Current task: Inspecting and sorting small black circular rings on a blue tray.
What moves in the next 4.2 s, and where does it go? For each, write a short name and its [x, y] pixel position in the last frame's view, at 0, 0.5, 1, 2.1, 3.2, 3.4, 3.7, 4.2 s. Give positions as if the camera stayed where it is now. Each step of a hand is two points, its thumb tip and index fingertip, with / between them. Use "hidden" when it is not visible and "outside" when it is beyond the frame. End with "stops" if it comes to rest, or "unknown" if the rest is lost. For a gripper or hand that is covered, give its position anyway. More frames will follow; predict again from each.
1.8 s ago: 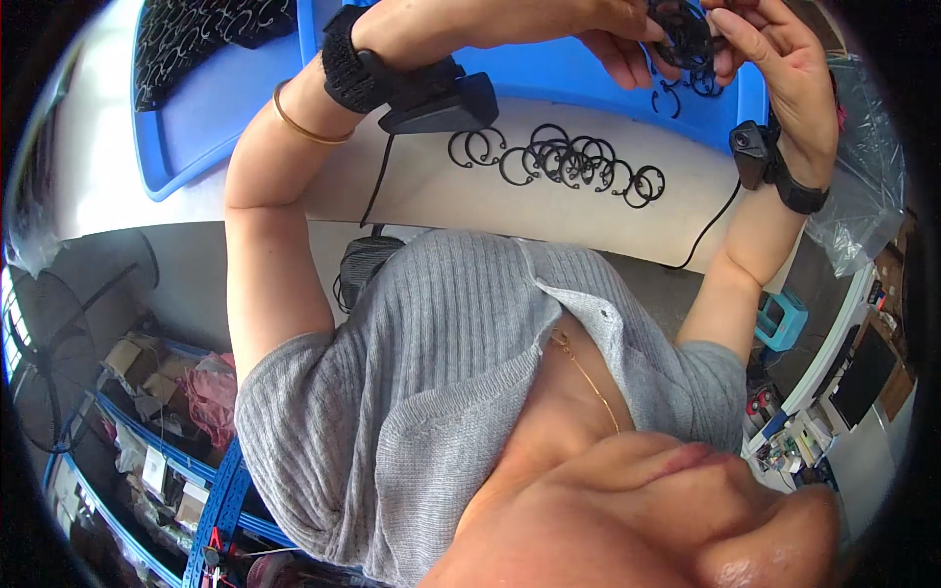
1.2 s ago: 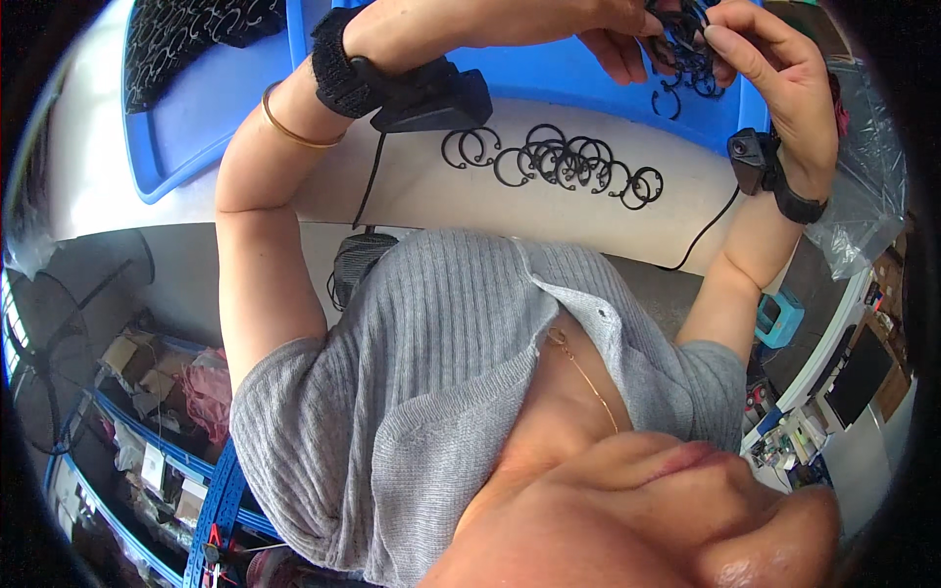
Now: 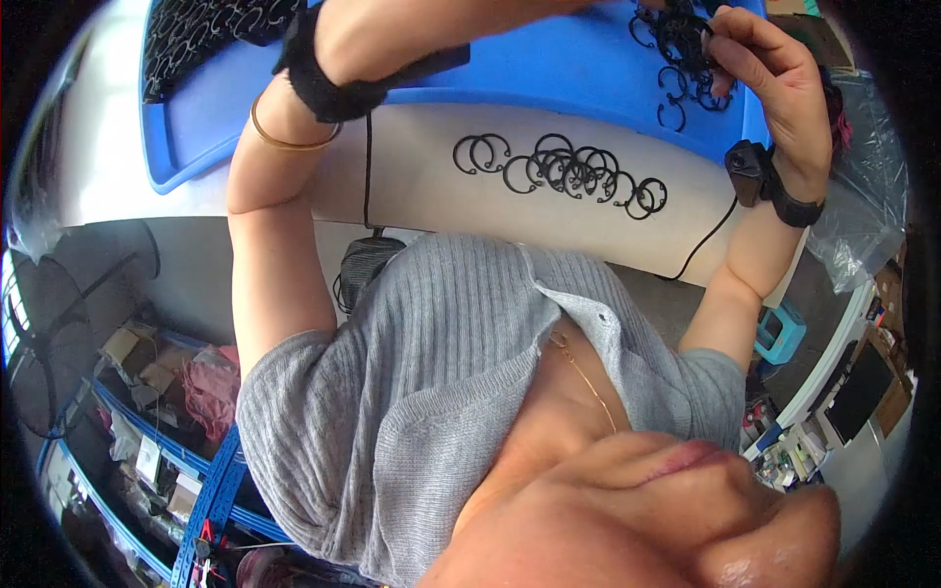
left hand: outside outside outside [664, 32]/[678, 12] [673, 24]/outside [667, 59]/[713, 11] [657, 48]/[706, 7] [655, 36]/outside
right hand: [715, 44]/[714, 43] [725, 59]/[714, 51] [720, 63]/[711, 58] [705, 42]/[711, 51] [714, 37]/[720, 50] [714, 35]/[719, 50] [713, 29]/[715, 43] [705, 26]/[708, 33]

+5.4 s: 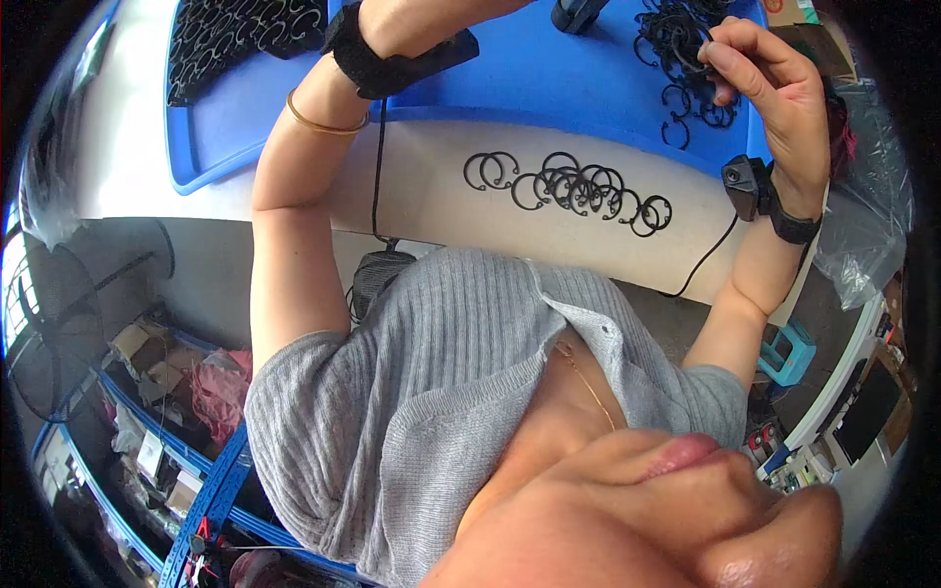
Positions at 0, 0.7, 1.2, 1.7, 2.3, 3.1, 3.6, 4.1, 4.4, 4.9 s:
black retaining ring: [691, 49] [688, 50] [686, 51] [697, 58] [702, 57] [695, 98] [689, 58] [697, 52] [695, 50] [680, 38]
bunch of black retaining rings: hidden hidden hidden [679, 34] [680, 35] [672, 54] [673, 41] [680, 37] [675, 36] hidden
left hand: outside outside outside [657, 36]/outside [661, 27]/[677, 9] [673, 71]/[669, 46] [669, 51]/[667, 27] [661, 8]/outside [660, 30]/outside outside

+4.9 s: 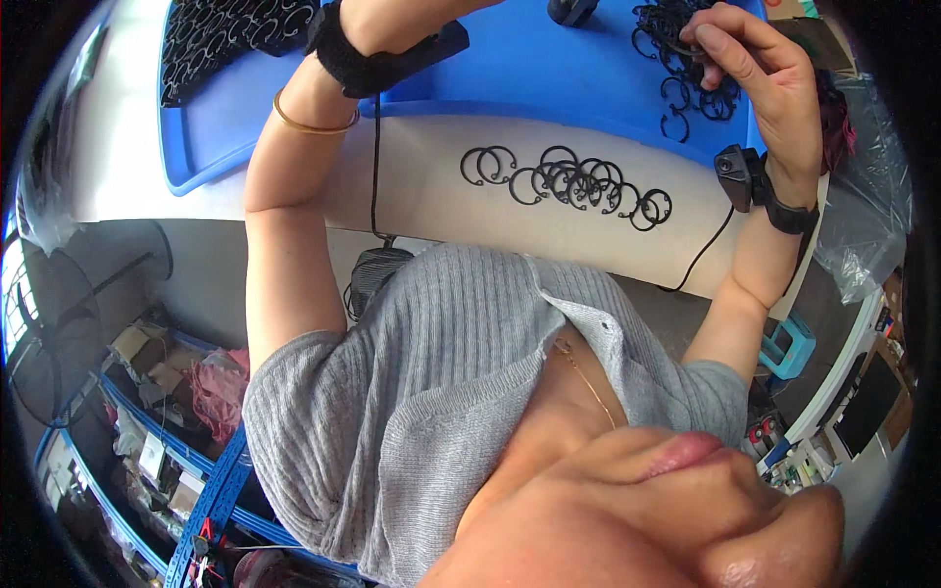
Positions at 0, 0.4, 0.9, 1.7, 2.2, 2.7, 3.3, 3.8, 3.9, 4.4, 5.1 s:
black retaining ring: [679, 32] [680, 40] [677, 42] [674, 42] [690, 37] [695, 19] [703, 39] [709, 33] [709, 29] [707, 28] hidden
left hand: outside outside outside outside outside [663, 11]/outside [657, 4]/outside outside outside outside outside
right hand: [694, 24]/[693, 38] [691, 35]/[690, 47] [686, 37]/[684, 50] [684, 37]/[682, 50] [689, 36]/[691, 12] [697, 34]/[701, 10] [712, 26]/[711, 44] [710, 23]/[709, 36] [711, 23]/[710, 32] [720, 11]/outside [712, 16]/outside

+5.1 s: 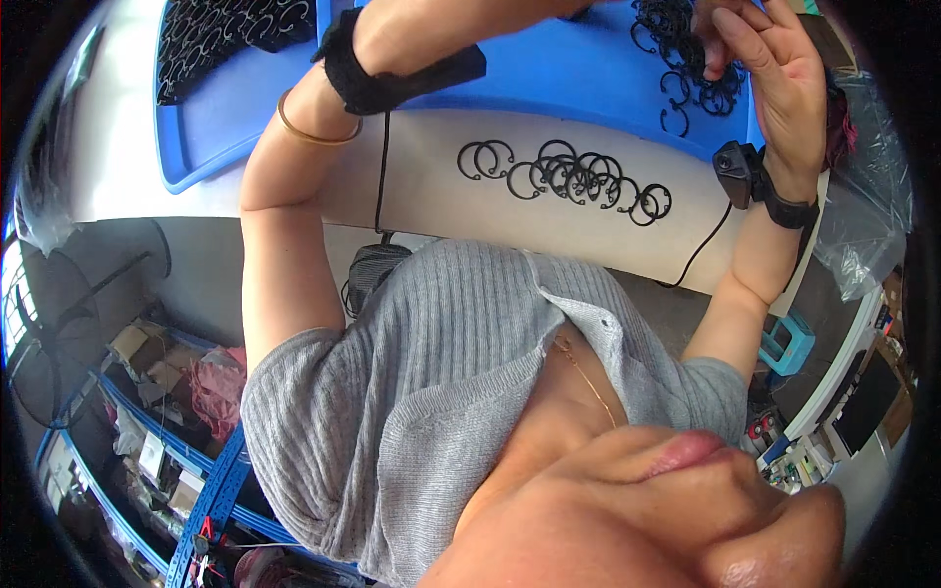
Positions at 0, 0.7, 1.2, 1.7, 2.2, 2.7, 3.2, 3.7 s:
right hand: [711, 5]/outside [706, 10]/outside [699, 13]/outside [696, 18]/[687, 1] [690, 14]/[684, 5] [689, 20]/[683, 10] [701, 12]/outside [742, 2]/outside

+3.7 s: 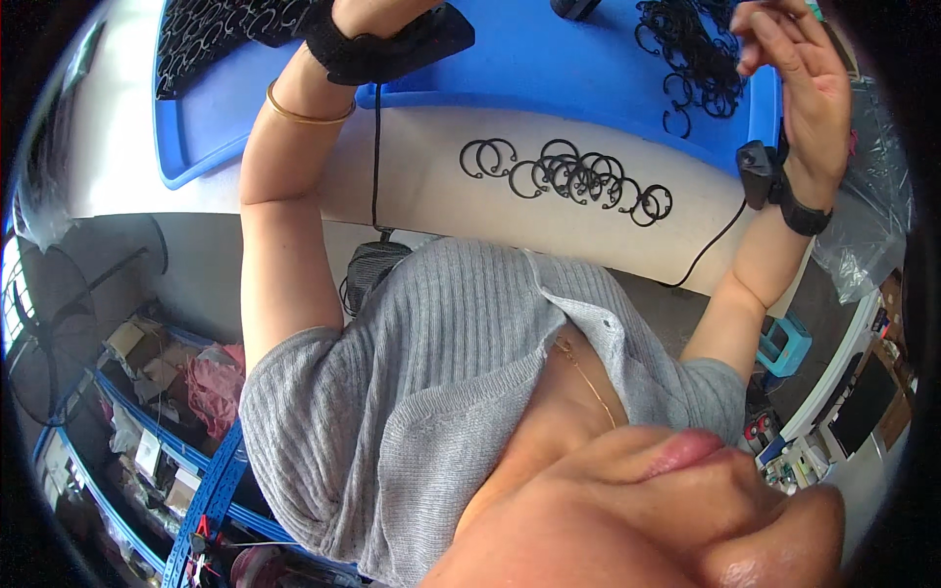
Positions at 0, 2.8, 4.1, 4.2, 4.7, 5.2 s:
few black retaining rings: hidden [734, 36] [709, 22] [715, 21] [741, 23] [776, 27]
left hand: outside outside [658, 20]/[661, 23] [653, 19]/[661, 25] [656, 19]/[667, 26] outside
right hand: [747, 10]/outside [750, 33]/[737, 11] [728, 13]/outside [732, 10]/outside [758, 16]/outside [803, 30]/[795, 8]

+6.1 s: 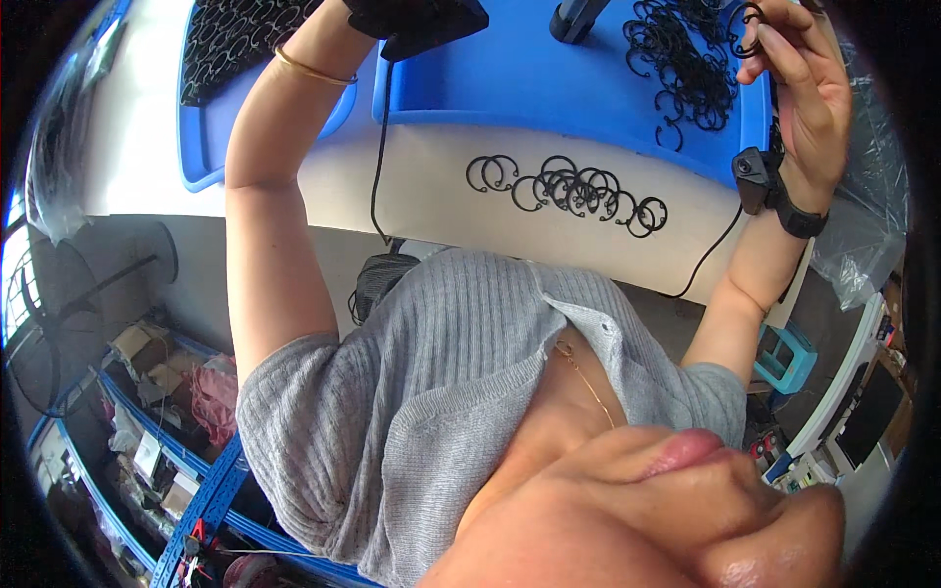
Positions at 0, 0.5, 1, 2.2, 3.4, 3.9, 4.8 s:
few black retaining rings: [745, 31] [742, 31] [737, 32] [733, 34] [698, 57] [684, 62] [696, 67]
bunch of black retaining rings: hidden hidden hidden hidden [665, 43] [667, 41] [680, 63]
left hand: outside outside outside outside [636, 15]/[644, 16] [649, 34]/[655, 28] [660, 52]/[678, 73]
right hand: [767, 26]/[763, 10] [759, 21]/[756, 8] [753, 22]/[751, 9] [750, 23]/[745, 9] [707, 55]/[703, 41] [704, 64]/[702, 48] [704, 48]/[694, 40]

